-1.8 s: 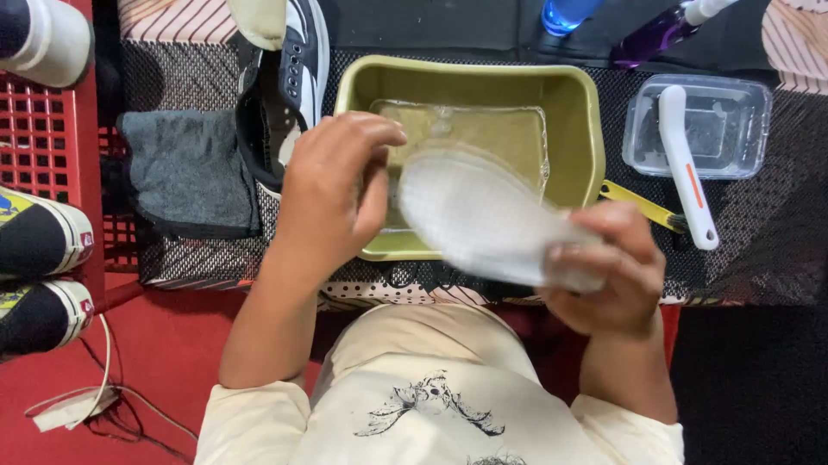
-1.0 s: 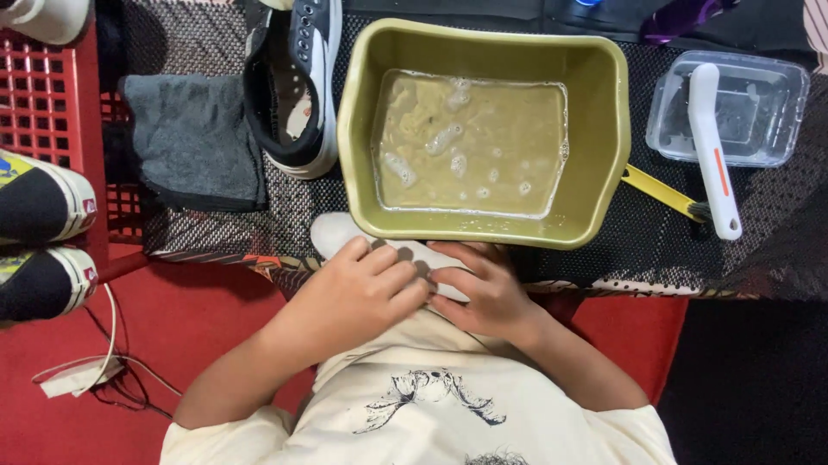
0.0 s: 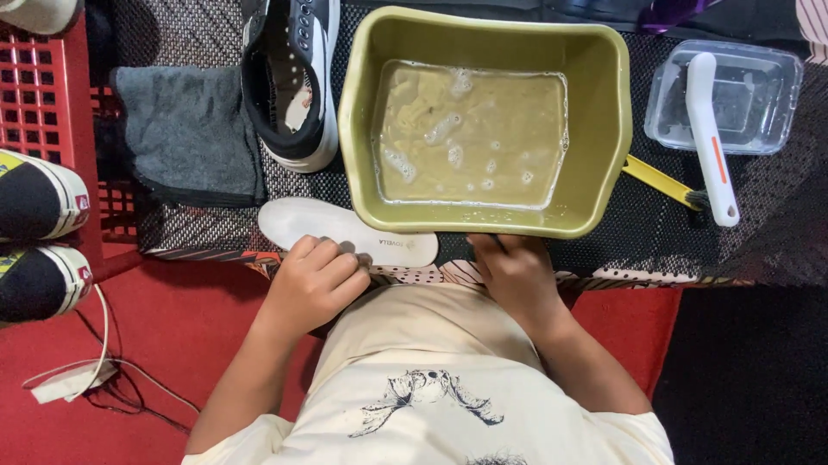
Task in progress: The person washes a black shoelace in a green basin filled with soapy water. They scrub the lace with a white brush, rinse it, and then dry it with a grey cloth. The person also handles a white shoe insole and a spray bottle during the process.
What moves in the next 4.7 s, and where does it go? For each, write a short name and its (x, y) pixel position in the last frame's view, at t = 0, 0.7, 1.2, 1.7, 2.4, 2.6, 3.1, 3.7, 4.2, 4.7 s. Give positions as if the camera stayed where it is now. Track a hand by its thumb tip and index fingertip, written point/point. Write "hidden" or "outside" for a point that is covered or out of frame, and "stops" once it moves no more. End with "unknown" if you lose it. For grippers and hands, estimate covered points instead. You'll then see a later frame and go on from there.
white shoe insole: (348, 232) (363, 242) stops
black shoelace: hidden (558, 288) (558, 328) (572, 149) (542, 110) (526, 121) (478, 136) (483, 138) (479, 149) (489, 134)
left hand: (372, 262)/(356, 279) (375, 257)/(361, 260) (457, 347)/(451, 281) (471, 152)/(474, 149) (499, 119)/(493, 104) (481, 116)/(481, 90) (456, 106)/(450, 104) (443, 126)/(440, 139) (463, 130)/(459, 132) (467, 115)/(470, 118)
right hand: (475, 242)/(469, 232) (635, 312)/(619, 313) (643, 372)/(633, 339) (720, 146)/(727, 131) (600, 119)/(618, 108) (578, 136)/(589, 135) (491, 164)/(493, 113) (520, 147)/(514, 127) (509, 168)/(499, 157) (502, 156)/(507, 138)

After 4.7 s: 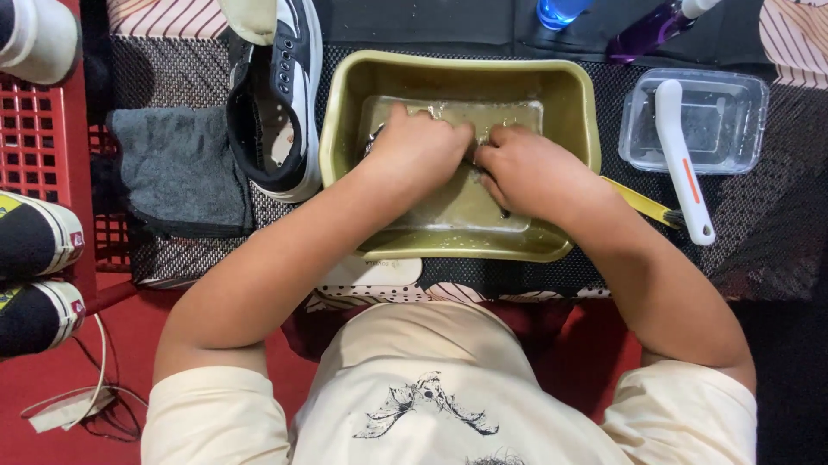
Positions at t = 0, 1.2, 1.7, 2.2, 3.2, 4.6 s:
black shoelace: (471, 160) (491, 197) (495, 124) (461, 138) (456, 166) (398, 120)
left hand: (448, 143)/(452, 145) (484, 162)/(473, 158) (492, 134)/(501, 113) (449, 96)/(440, 33) (416, 174)/(419, 181) (296, 80)/(309, 129)
right hand: (485, 181)/(489, 163) (484, 169)/(494, 172) (486, 158)/(490, 155) (488, 171)/(495, 186) (485, 160)/(477, 148) (499, 163)/(523, 178)

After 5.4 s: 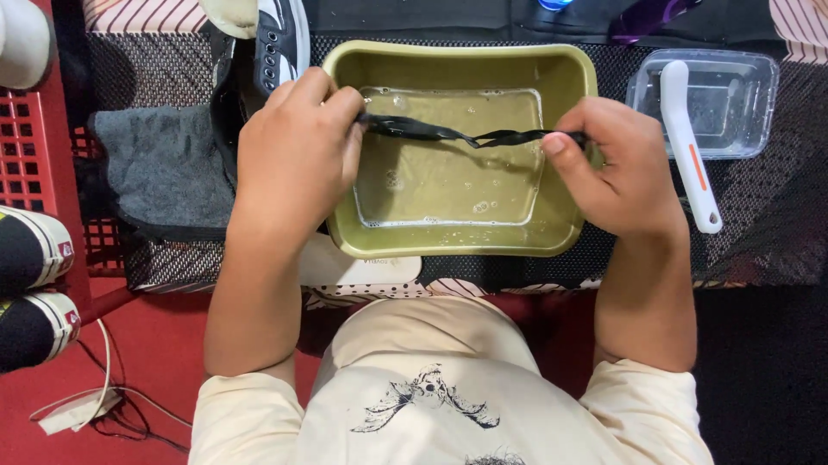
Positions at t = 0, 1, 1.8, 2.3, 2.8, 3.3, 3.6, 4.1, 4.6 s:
black shoelace: (459, 136) (451, 175) (483, 162) (456, 157) (471, 149) (469, 149) (468, 151) (467, 158) (464, 149)
left hand: (358, 123)/(344, 121) (393, 140)/(393, 144) (468, 155)/(481, 149) (446, 94)/(444, 80) (460, 115)/(467, 88) (463, 119)/(464, 90) (469, 123)/(460, 91) (457, 108)/(440, 71) (463, 118)/(461, 78)
right hand: (552, 135)/(563, 152) (515, 151)/(536, 170) (494, 117)/(480, 115) (479, 157)/(485, 166) (476, 140)/(481, 143) (476, 131)/(483, 141) (472, 136)/(479, 143) (525, 125)/(522, 123) (488, 137)/(487, 111)

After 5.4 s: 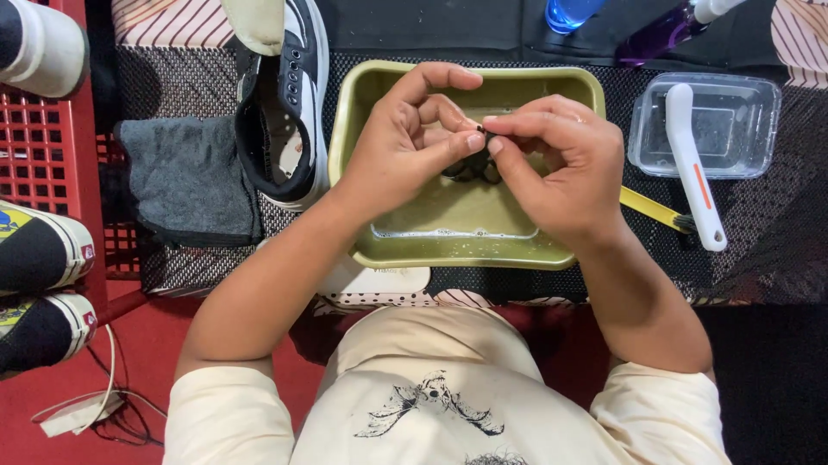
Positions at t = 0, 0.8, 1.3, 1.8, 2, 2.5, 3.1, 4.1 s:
black shoelace: (475, 161) (485, 142) (526, 148) (498, 179) (491, 176) (484, 155) (502, 163) (483, 154)
left hand: (481, 137)/(474, 84) (492, 158)/(499, 139) (476, 146)/(452, 169) (482, 177)/(453, 182) (468, 170)/(439, 178) (413, 138)/(390, 159) (504, 177)/(487, 169) (419, 140)/(401, 164)
right hand: (495, 133)/(488, 124) (521, 125)/(512, 122) (595, 141)/(588, 138) (488, 192)/(506, 198) (513, 185)/(507, 202) (579, 170)/(556, 176) (538, 160)/(553, 185) (560, 146)/(549, 179)

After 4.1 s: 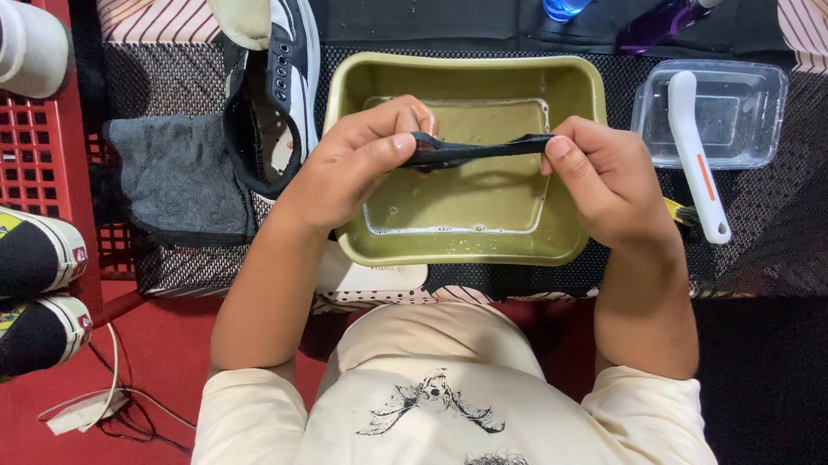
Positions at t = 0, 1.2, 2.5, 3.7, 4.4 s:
black shoelace: (476, 150) (476, 131) (495, 141) (501, 123) (480, 159)
left hand: (408, 137)/(392, 162) (411, 114)/(402, 69) (396, 106)/(389, 81) (411, 127)/(414, 130) (475, 168)/(492, 171)
right hand: (556, 140)/(546, 174) (565, 153)/(556, 193) (600, 171)/(584, 207) (596, 158)/(608, 113) (504, 173)/(524, 128)

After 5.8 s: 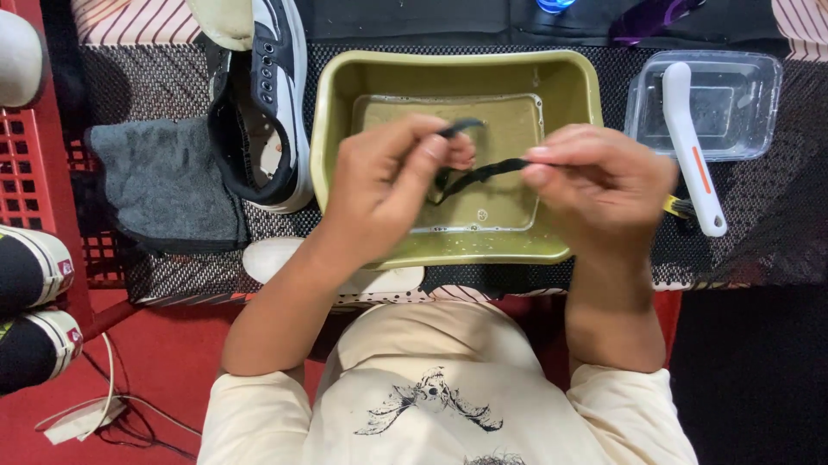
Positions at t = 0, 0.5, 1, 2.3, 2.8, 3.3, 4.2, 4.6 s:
black shoelace: (468, 174) (501, 145) (501, 161) (553, 177) (470, 201) (466, 172) (492, 183) (477, 159)
left hand: (442, 143)/(466, 143) (352, 130)/(349, 146) (396, 150)/(367, 143) (427, 193)/(420, 188) (462, 204)/(452, 200) (374, 166)/(367, 179) (449, 150)/(445, 121) (462, 154)/(469, 129)
right hand: (525, 168)/(535, 155) (709, 127)/(715, 135) (681, 175)/(683, 173) unknown

